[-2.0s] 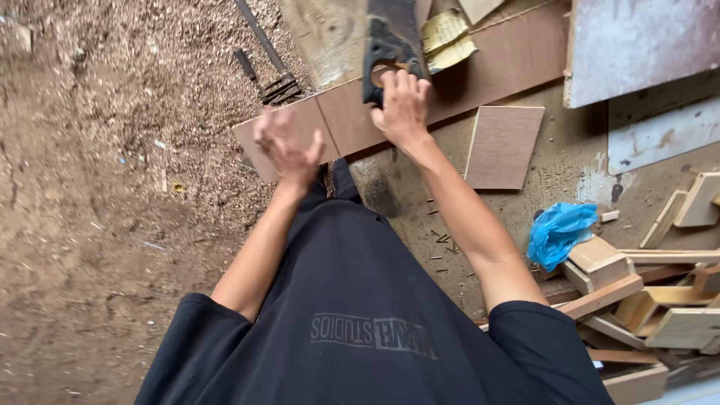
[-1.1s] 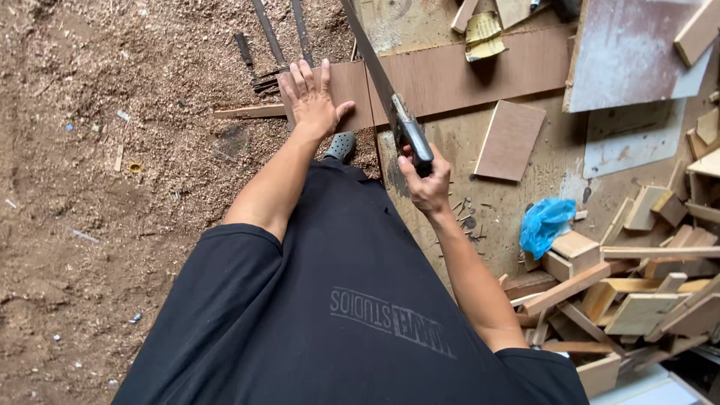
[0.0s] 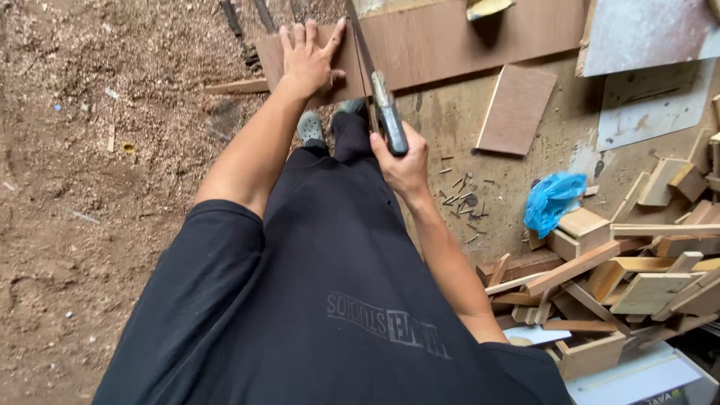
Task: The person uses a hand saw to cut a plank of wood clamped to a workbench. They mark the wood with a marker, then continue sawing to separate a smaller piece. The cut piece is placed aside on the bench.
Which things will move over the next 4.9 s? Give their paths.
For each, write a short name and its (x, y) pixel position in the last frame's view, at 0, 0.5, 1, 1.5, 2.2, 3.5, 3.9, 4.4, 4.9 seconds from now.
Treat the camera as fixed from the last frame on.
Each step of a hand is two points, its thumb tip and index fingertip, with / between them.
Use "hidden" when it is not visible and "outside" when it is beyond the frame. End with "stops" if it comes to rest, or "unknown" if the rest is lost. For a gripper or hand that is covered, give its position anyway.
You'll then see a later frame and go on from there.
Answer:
hand saw with black handle: (371, 68) (377, 65) (366, 37) (369, 54) (374, 72) (366, 50) (361, 32) (369, 59) (382, 97)
right hand: (374, 135)/(385, 142) (380, 130)/(385, 138) (374, 97)/(376, 106) (378, 123)/(382, 135) (386, 137)/(390, 145) (379, 120)/(384, 130) (374, 96)/(377, 109) (381, 122)/(386, 135) (394, 174)/(400, 186)

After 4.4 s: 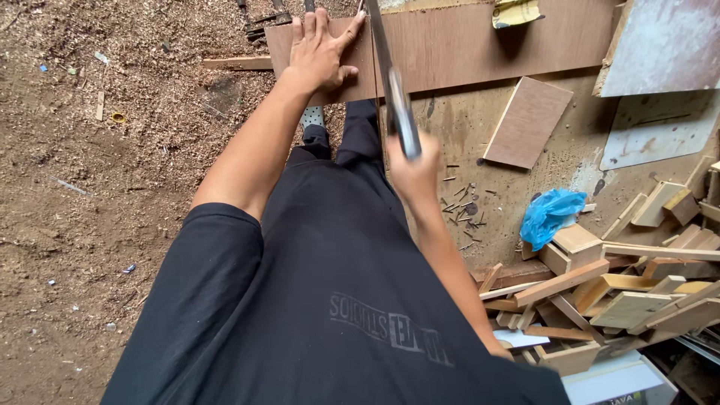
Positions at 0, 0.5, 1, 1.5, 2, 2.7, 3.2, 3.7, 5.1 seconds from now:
hand saw with black handle: (389, 68) (400, 112) (395, 85) (386, 34) (401, 100) (385, 49) (394, 72) (381, 43) (387, 39)
left hand: (355, 72)/(361, 14) (356, 72)/(363, 14) (356, 73)/(362, 14) (345, 67)/outside (334, 54)/(268, 35) (373, 97)/(360, 23) (352, 106)/(363, 33) (349, 108)/(358, 35) (348, 111)/(359, 39)
right hand: (392, 133)/(396, 147) (401, 189)/(406, 201) (398, 166)/(405, 177) (388, 96)/(394, 109) (405, 180)/(412, 191) (381, 110)/(382, 111) (387, 138)/(392, 149) (379, 107)/(387, 125) (382, 102)/(389, 112)

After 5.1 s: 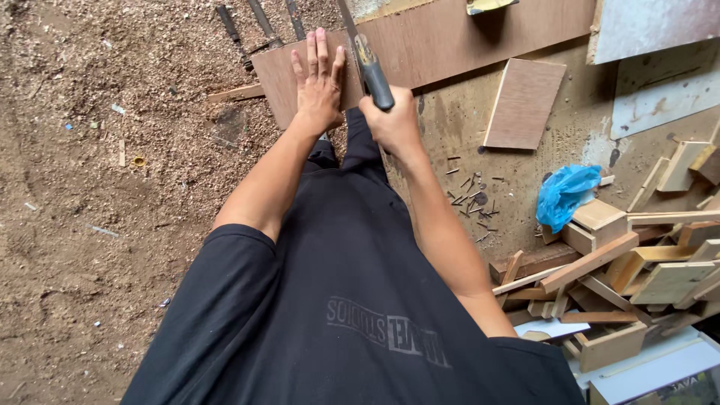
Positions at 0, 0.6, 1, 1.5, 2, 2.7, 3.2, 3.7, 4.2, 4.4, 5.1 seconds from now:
hand saw with black handle: (358, 39) (383, 101) (359, 45) (358, 50) (392, 147) (360, 48) (372, 103) (352, 38) (381, 122) (368, 85) (389, 135)
right hand: (364, 101)/(373, 109) (397, 184)/(401, 181) (365, 115)/(375, 124) (359, 115)/(369, 127) (399, 231)/(404, 247) (369, 117)/(377, 134) (387, 183)/(396, 198) (365, 107)/(374, 123) (396, 208)/(401, 222) (380, 157)/(388, 175) (405, 226)/(412, 242)

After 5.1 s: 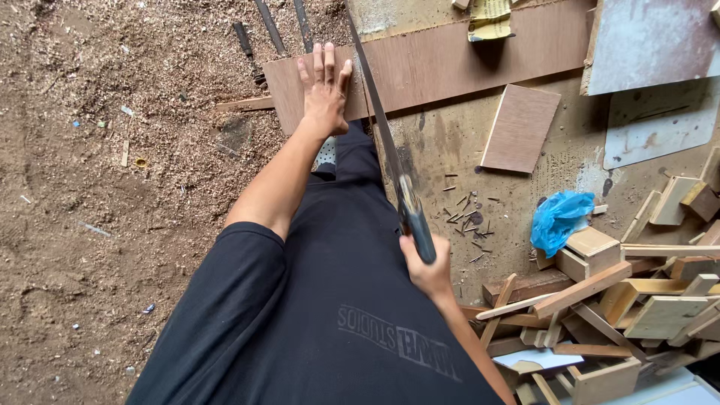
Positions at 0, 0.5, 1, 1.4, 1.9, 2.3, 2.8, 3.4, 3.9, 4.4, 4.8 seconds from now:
hand saw with black handle: (390, 146) (358, 39) (397, 167) (367, 39) (400, 167) (369, 48) (393, 140) (367, 26) (399, 159) (361, 32) (397, 153)
right hand: (401, 234)/(407, 250) (361, 89)/(366, 106) (408, 252)/(414, 268) (371, 87)/(374, 101) (412, 253)/(415, 266) (375, 106)/(382, 124) (403, 219)/(413, 234) (375, 78)/(377, 90) (414, 244)/(419, 261) (372, 83)/(376, 95) (410, 237)/(416, 250)

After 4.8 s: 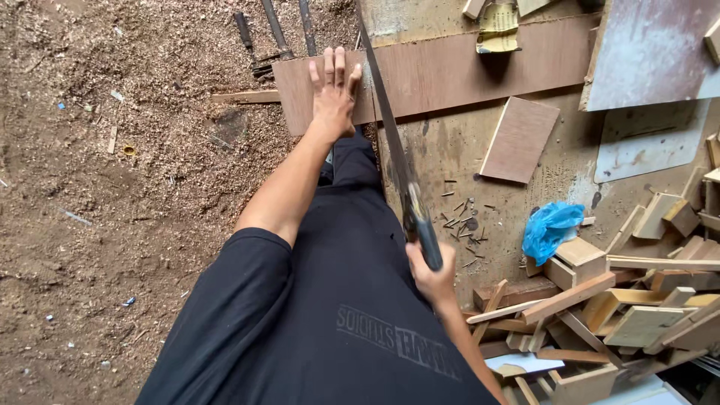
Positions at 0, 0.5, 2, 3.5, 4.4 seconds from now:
hand saw with black handle: (398, 155) (373, 33) (410, 172) (379, 35) (378, 38)
left hand: (349, 134)/(354, 63) (349, 129)/(357, 63) (355, 126)/(361, 58) (353, 120)/(364, 59) (350, 119)/(364, 59)
right hand: (407, 239)/(411, 252) (381, 89)/(382, 102) (420, 258)/(426, 277) (382, 80)/(382, 91) (384, 85)/(386, 100)

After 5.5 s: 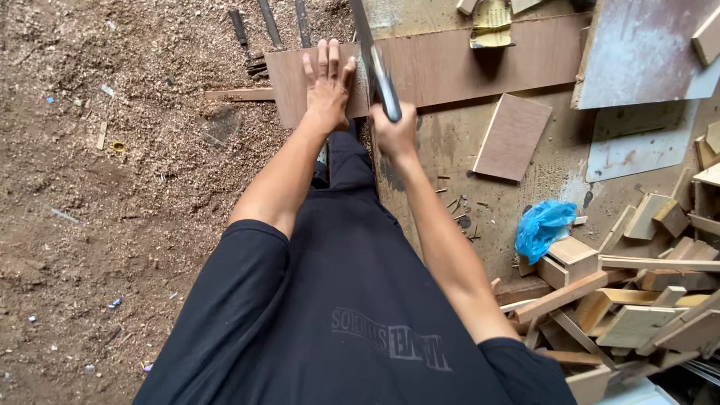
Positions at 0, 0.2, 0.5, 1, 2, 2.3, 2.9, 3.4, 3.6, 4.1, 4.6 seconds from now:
hand saw with black handle: (370, 54) (388, 134) (381, 132) (372, 62) (379, 73) (397, 159) (383, 56) (395, 152) (380, 75) (378, 54) (380, 52)
right hand: (378, 116)/(379, 130) (398, 215)/(403, 228) (385, 205)/(391, 218) (378, 125)/(381, 140) (384, 133)/(387, 149) (407, 241)/(412, 255) (384, 113)/(384, 125) (405, 230)/(409, 243) (386, 131)/(389, 146) (381, 101)/(382, 109) (381, 104)/(380, 110)

